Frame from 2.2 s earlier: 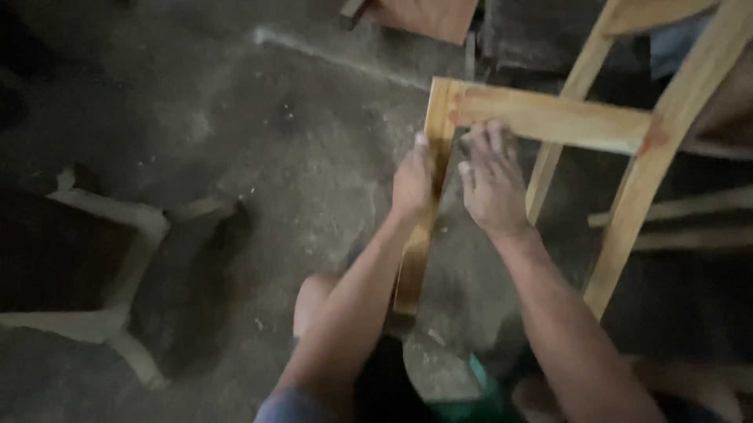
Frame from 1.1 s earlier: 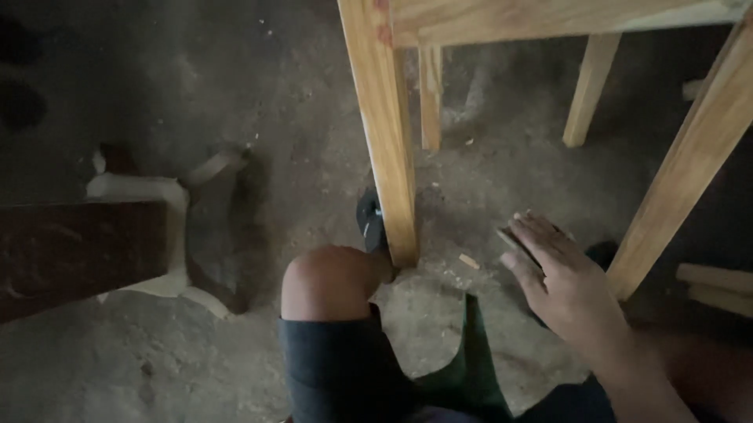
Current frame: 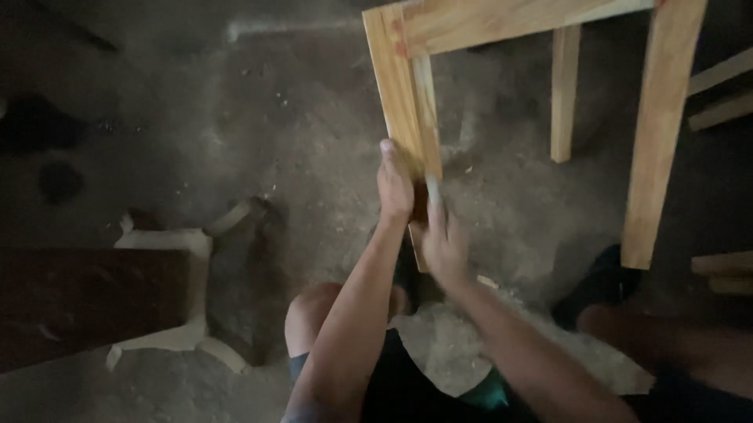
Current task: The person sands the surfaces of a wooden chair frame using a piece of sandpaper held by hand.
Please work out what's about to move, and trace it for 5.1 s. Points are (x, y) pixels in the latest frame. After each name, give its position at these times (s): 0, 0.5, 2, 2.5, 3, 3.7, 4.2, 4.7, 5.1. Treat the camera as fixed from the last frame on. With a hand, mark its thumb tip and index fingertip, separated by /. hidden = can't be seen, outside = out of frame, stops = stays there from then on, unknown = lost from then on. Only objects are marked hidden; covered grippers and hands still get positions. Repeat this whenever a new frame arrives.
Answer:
light wooden chair frame: (529, 16) (526, 11) outside (493, 76) (472, 93) outside outside outside outside
folded piece of sandpaper: (433, 197) (417, 92) (426, 64) (437, 108) (441, 257) (423, 2) (393, 42) (417, 131) (378, 17)
left hand: (384, 150)/(415, 148) (393, 143)/(408, 147) (402, 128)/(417, 136) (395, 112)/(411, 121) (402, 125)/(420, 136) (377, 124)/(419, 125) (377, 120)/(417, 116) (373, 96)/(369, 78) (402, 50)/(376, 20)
right hand: (438, 202)/(432, 186) (420, 137)/(424, 116) (429, 75)/(443, 92) (430, 120)/(428, 128) (432, 206)/(435, 199) (414, 90)/(411, 55) (395, 132)/(380, 107) (415, 157)/(411, 154) outside

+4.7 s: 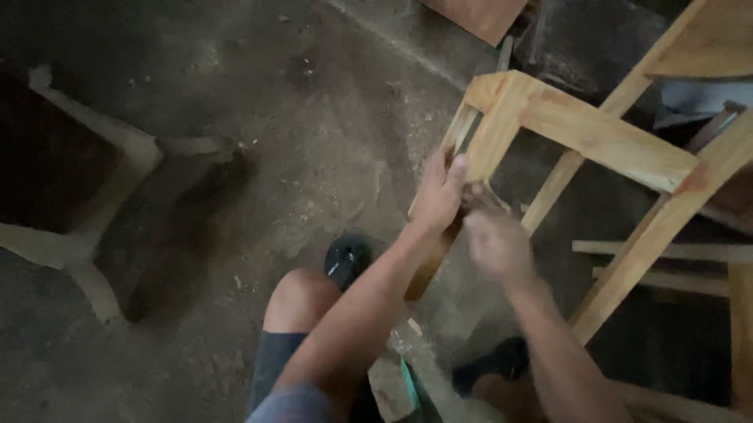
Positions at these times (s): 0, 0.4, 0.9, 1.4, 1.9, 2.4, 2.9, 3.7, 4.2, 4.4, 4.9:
light wooden chair frame: (606, 139) (602, 128) (590, 136) (592, 125) (597, 120) (596, 115) (603, 115) (610, 133) (543, 162) (548, 162) (540, 164)
folded piece of sandpaper: (482, 197) (509, 100) (483, 105) (477, 90) (447, 169) (409, 243) (427, 208) (553, 179) (454, 241) (449, 267) (438, 269)
left hand: (464, 152)/(455, 135) (512, 134)/(504, 101) (482, 137)/(478, 92) (486, 123)/(493, 83) (470, 178)/(477, 135) (426, 251)/(428, 225) (442, 219)/(452, 191) (478, 141)/(464, 140) (485, 158)/(470, 146) (488, 150)/(476, 145) (488, 150)/(474, 147)
right hand: (469, 217)/(465, 213) (586, 96)/(585, 101) (571, 101)/(579, 125) (575, 98)/(580, 120) (584, 88)/(589, 107) (579, 94)/(584, 108) (588, 94)/(594, 100) (544, 186)/(547, 171) (462, 234)/(459, 218) (490, 223)/(472, 217) (486, 230)/(473, 226)

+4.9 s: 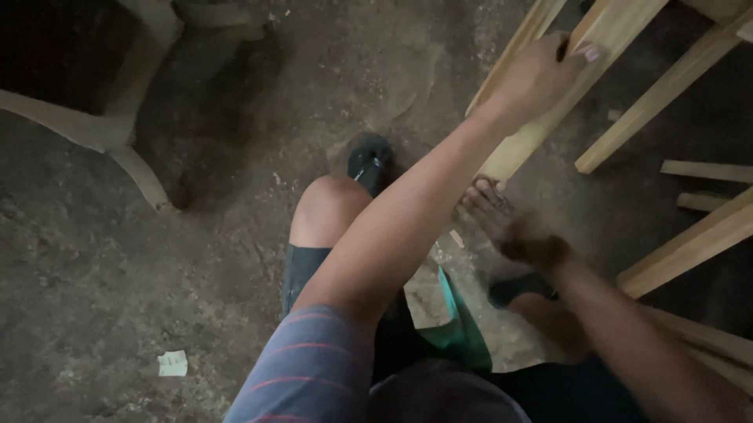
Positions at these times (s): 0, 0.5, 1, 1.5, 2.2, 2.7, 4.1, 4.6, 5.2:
light wooden chair frame: (665, 71) (668, 78) (677, 85) (659, 89) (638, 88) (674, 75) outside outside outside
folded piece of sandpaper: (485, 194) (488, 202) (574, 104) (540, 123) (493, 189) (595, 83) outside outside (690, 41)
left hand: (597, 45)/(571, 42) (592, 47)/(569, 49) (586, 60)/(565, 53) (575, 67)/(552, 60) (574, 63)/(557, 68) (585, 9)/(574, 38) (604, 42)/(552, 27) (581, 55)/(549, 33) (584, 59)/(559, 16)
right hand: (551, 156)/(537, 149) (559, 166)/(543, 159) (560, 163)/(542, 154) (574, 156)/(554, 145) (514, 174)/(510, 146) (544, 160)/(547, 127) (727, 52)/outside (711, 28)/outside (674, 38)/(697, 19)

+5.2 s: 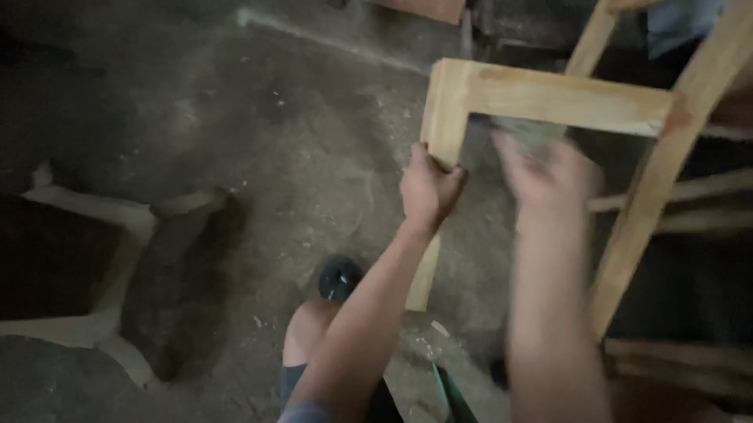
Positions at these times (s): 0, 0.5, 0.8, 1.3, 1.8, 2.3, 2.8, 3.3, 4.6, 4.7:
light wooden chair frame: (571, 100) (573, 109) (569, 112) (575, 114) (569, 125) (576, 113) (566, 111) (570, 102) (569, 98) (569, 94)
folded piece of sandpaper: (527, 134) (519, 112) (554, 127) (504, 121) (493, 104) (510, 92) (503, 107) (499, 72) (490, 68) (490, 72)
left hand: (460, 168)/(432, 144) (459, 172)/(430, 152) (458, 174)/(432, 158) (461, 178)/(435, 159) (463, 182)/(437, 161) (463, 181)/(437, 160) (441, 156)/(429, 152) (432, 152)/(429, 149) (434, 151)/(432, 153) (436, 146)/(433, 150)
right hand: (514, 137)/(526, 118) (502, 144)/(507, 115) (529, 147)/(550, 119) (487, 149)/(500, 121) (478, 149)/(472, 125) (507, 135)/(498, 104) (478, 130)/(490, 98) (468, 85)/(483, 51) (469, 85)/(480, 50) (469, 96)/(483, 65)

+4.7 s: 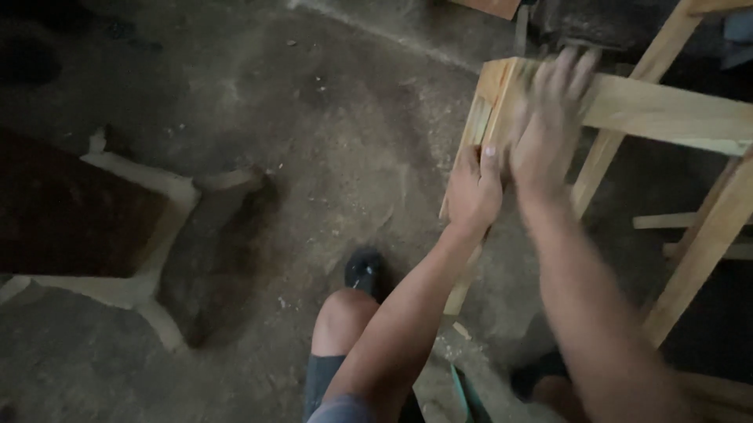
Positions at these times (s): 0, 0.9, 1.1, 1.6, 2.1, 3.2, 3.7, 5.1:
light wooden chair frame: (645, 108) (638, 101) (620, 120) (629, 126) (582, 115) (591, 114) (585, 119) (585, 105)
folded piece of sandpaper: (559, 78) (659, 126) (668, 201) (635, 247) (599, 130) (569, 111) (614, 134) (641, 254)
left hand: (490, 149)/(485, 153) (499, 149)/(470, 141) (507, 160)/(469, 134) (615, 252)/(609, 258) (585, 166)/(627, 141) (552, 135)/(588, 123) (601, 166)/(623, 150) (648, 256)/(651, 259)
right hand: (532, 101)/(552, 69) (634, 134)/(654, 110) (679, 207)/(686, 206) (686, 246)/(674, 246) (640, 223)/(674, 227) (638, 227)/(674, 229) (651, 220)/(671, 228) (700, 230)/(657, 214)

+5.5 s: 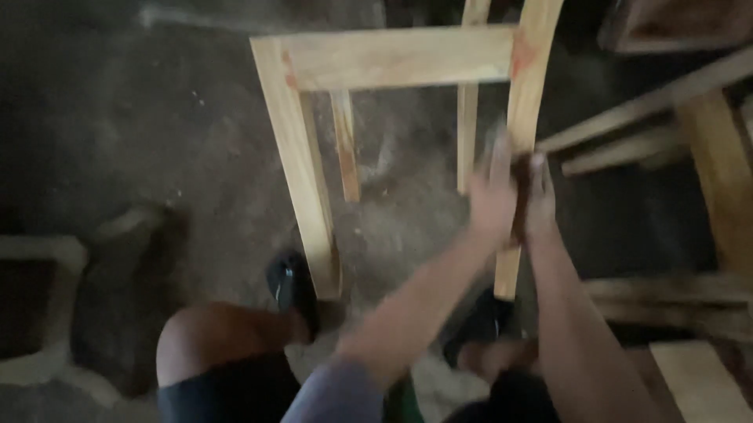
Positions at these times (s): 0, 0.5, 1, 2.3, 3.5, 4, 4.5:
light wooden chair frame: (402, 58) (407, 79) (403, 75) (405, 91) (418, 83) (425, 80) (412, 75)
folded piece of sandpaper: (500, 153) (496, 205) (482, 246) (418, 193) (432, 105) (397, 108) (472, 85)
left hand: (499, 153)/(515, 172) (488, 212)/(502, 202) (475, 234)/(478, 243) (391, 193)/(396, 195) (339, 147)/(308, 127) (341, 149)/(312, 125) (338, 150)/(308, 133)
right hand: (541, 156)/(512, 161) (530, 167)/(511, 169) (525, 169)/(518, 170) (422, 193)/(436, 166) (427, 114)/(425, 89) (383, 117)/(394, 102) (459, 99)/(454, 73)

